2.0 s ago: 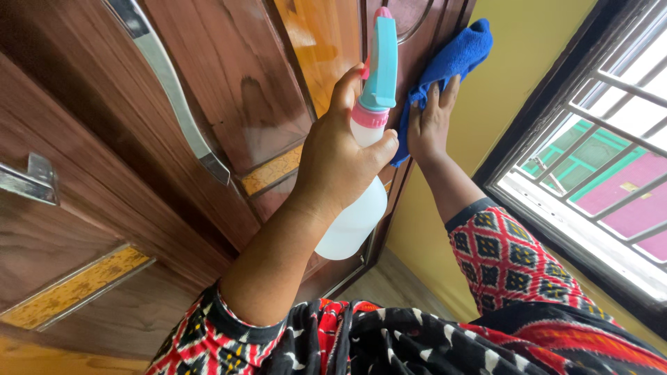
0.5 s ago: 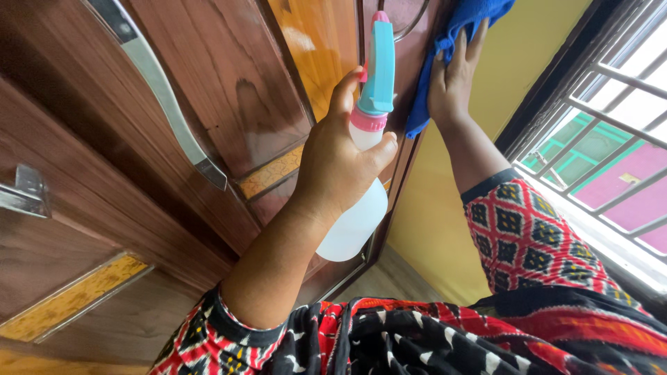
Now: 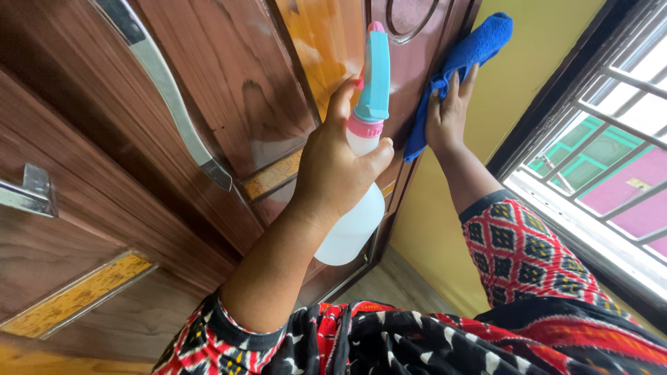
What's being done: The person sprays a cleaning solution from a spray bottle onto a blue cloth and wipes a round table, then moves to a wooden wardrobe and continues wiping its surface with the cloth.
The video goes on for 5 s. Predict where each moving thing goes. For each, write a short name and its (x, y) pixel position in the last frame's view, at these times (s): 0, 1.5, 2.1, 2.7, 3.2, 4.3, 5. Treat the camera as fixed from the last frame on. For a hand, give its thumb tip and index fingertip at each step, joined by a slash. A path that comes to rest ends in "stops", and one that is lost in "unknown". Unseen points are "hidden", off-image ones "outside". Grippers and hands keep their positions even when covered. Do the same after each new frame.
white spray bottle with blue and pink nozzle: (363, 144) (355, 162) (337, 194) (309, 214) (270, 244) (203, 310) (177, 342)
blue cloth: (467, 56) (449, 99) (443, 99) (428, 103) (408, 111) (362, 144) (315, 201)
left hand: (387, 143)/(358, 77) (381, 157)/(351, 91) (365, 191)/(327, 123) (336, 215)/(296, 142) (301, 245)/(254, 167) (233, 311)/(179, 227) (208, 340)/(152, 260)
right hand: (436, 93)/(454, 66) (421, 126)/(441, 101) (408, 128)/(428, 107) (391, 132)/(412, 109) (369, 139)/(389, 115) (317, 171)/(349, 147) (286, 245)/(288, 205)

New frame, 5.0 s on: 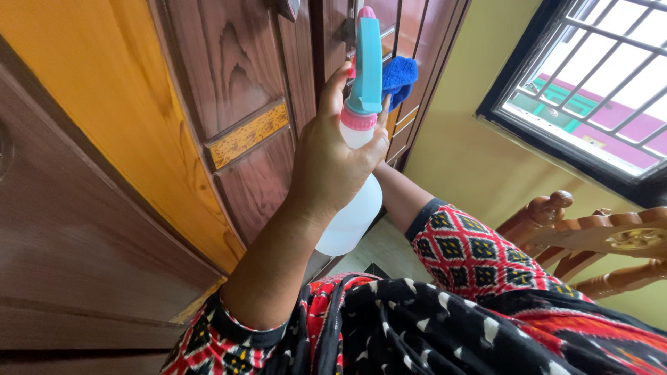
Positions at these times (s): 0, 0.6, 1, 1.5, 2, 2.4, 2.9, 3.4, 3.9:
white spray bottle with blue and pink nozzle: (356, 136) (354, 141) (375, 136) (388, 127) (391, 121) (393, 116) (397, 107) (405, 100) (409, 95)
blue cloth: (399, 77) (395, 90) (408, 93) (417, 87) (421, 84) (424, 82) (430, 79) (437, 73) (444, 69)
left hand: (382, 128)/(345, 66) (381, 135)/(343, 72) (399, 134)/(364, 72) (408, 125)/(375, 68) (411, 113)/(378, 63) (413, 111)/(381, 59) (417, 102)/(387, 53) (425, 94)/(393, 47) (429, 90)/(398, 42)
right hand: (374, 119)/(370, 90) (382, 110)/(356, 83) (401, 134)/(377, 73) (408, 124)/(380, 72) (412, 116)/(384, 67) (415, 113)/(387, 63) (420, 106)/(388, 59) (426, 99)/(394, 58) (432, 91)/(403, 50)

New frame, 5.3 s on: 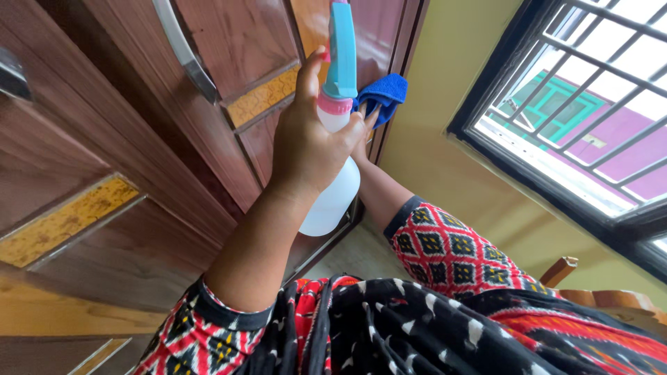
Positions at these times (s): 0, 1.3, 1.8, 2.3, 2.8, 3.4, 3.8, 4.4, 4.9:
white spray bottle with blue and pink nozzle: (333, 122) (307, 129) (280, 144) (227, 182) (128, 247) (29, 326) outside outside outside
blue cloth: (382, 96) outside outside outside outside (107, 60) (35, 81) outside outside
left hand: (357, 116)/(318, 48) (335, 120)/(291, 52) (309, 127)/(242, 58) (259, 164)/(164, 99) (164, 224)/(31, 164) (74, 297)/outside (18, 344)/outside outside outside
right hand: (352, 115)/(336, 91) (316, 10)/outside (271, 16)/outside (241, 46)/outside (245, 72)/(233, 28) (124, 138)/(103, 94) (63, 154)/(18, 108) (25, 159)/outside outside

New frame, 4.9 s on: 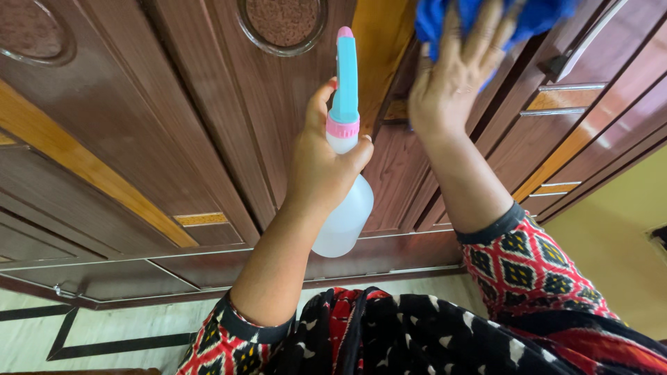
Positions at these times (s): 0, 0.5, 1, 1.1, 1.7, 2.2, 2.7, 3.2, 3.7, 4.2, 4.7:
white spray bottle with blue and pink nozzle: (342, 145) (322, 148) (301, 155) (297, 155) (283, 161) (264, 165) (253, 168) (252, 156) (276, 153) (309, 148) (338, 145)
blue cloth: (474, 15) (423, 15) (389, 9) (382, 9) (364, 7) (354, 56) (325, 56) (336, 70) (367, 81) (397, 85) (381, 48)
left hand: (366, 140)/(336, 82) (346, 143)/(315, 84) (324, 150)/(291, 91) (320, 149)/(288, 92) (308, 154)/(273, 95) (288, 158)/(250, 98) (276, 159)/(239, 101) (275, 149)/(233, 93) (298, 147)/(259, 91) (330, 142)/(290, 88) (359, 139)/(323, 84)
right hand: (432, 52)/(452, 7) (391, 50)/(406, 5) (354, 37)/outside (348, 33)/outside (326, 27)/outside (279, 25)/outside (247, 31)/outside (254, 53)/(246, 12) (299, 72)/(286, 29) (338, 76)/(325, 35) (373, 79)/(365, 42)

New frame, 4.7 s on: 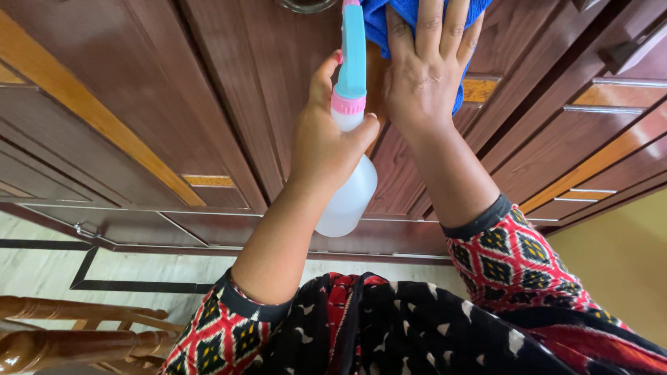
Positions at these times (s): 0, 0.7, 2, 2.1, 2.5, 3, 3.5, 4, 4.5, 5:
white spray bottle with blue and pink nozzle: (347, 121) (376, 122) (368, 131) (363, 131) (348, 130) (334, 129) (315, 127) (302, 128) (285, 130) (261, 132)
blue cloth: (411, 12) (469, 25) (479, 38) (474, 37) (457, 44) (428, 42) (404, 36) (389, 34) (339, 27) (302, 28)
left hand: (371, 116)/(339, 49) (400, 119)/(369, 59) (392, 128)/(364, 64) (385, 129)/(360, 65) (370, 129)/(345, 63) (357, 126)/(329, 61) (338, 125)/(311, 58) (324, 126)/(297, 60) (307, 126)/(276, 61) (285, 127)/(250, 65)
right hand: (397, 49)/(393, 3) (453, 75)/(447, 33) (437, 106)/(435, 70) (431, 110)/(429, 71) (413, 108)/(415, 69) (374, 98)/(386, 69) (354, 97)/(362, 66) (339, 98)/(347, 62) (296, 97)/(301, 57) (270, 100)/(270, 60)

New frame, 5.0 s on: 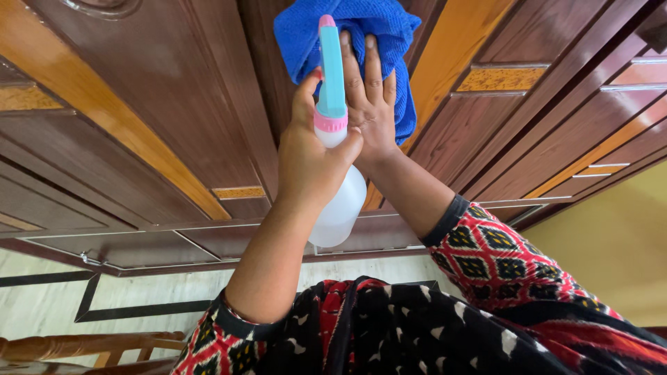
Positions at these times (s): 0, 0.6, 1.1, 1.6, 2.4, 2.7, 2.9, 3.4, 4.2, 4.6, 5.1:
white spray bottle with blue and pink nozzle: (330, 138) (323, 141) (328, 140) (343, 138) (379, 132) (387, 132) (398, 132) (417, 132) (449, 131) (464, 132) (464, 139)
blue cloth: (354, 29) (302, 52) (306, 58) (324, 61) (395, 57) (406, 52) (420, 49) (450, 45) (489, 49) (512, 53) (536, 54)
left hand: (356, 130)/(317, 70) (347, 133)/(307, 73) (352, 132)/(315, 71) (367, 130)/(330, 67) (403, 129)/(372, 63) (413, 130)/(380, 64) (425, 128)/(393, 59) (444, 127)/(417, 60) (476, 128)/(450, 64) (488, 131)/(465, 65) (490, 136)/(465, 74)
right hand: (319, 104)/(321, 64) (306, 112)/(308, 66) (316, 126)/(301, 88) (340, 134)/(325, 100) (370, 127)/(367, 92) (385, 120)/(379, 87) (397, 118)/(389, 89) (419, 111)/(417, 93) (461, 105)/(462, 86) (488, 104)/(484, 84) (500, 109)/(506, 83)

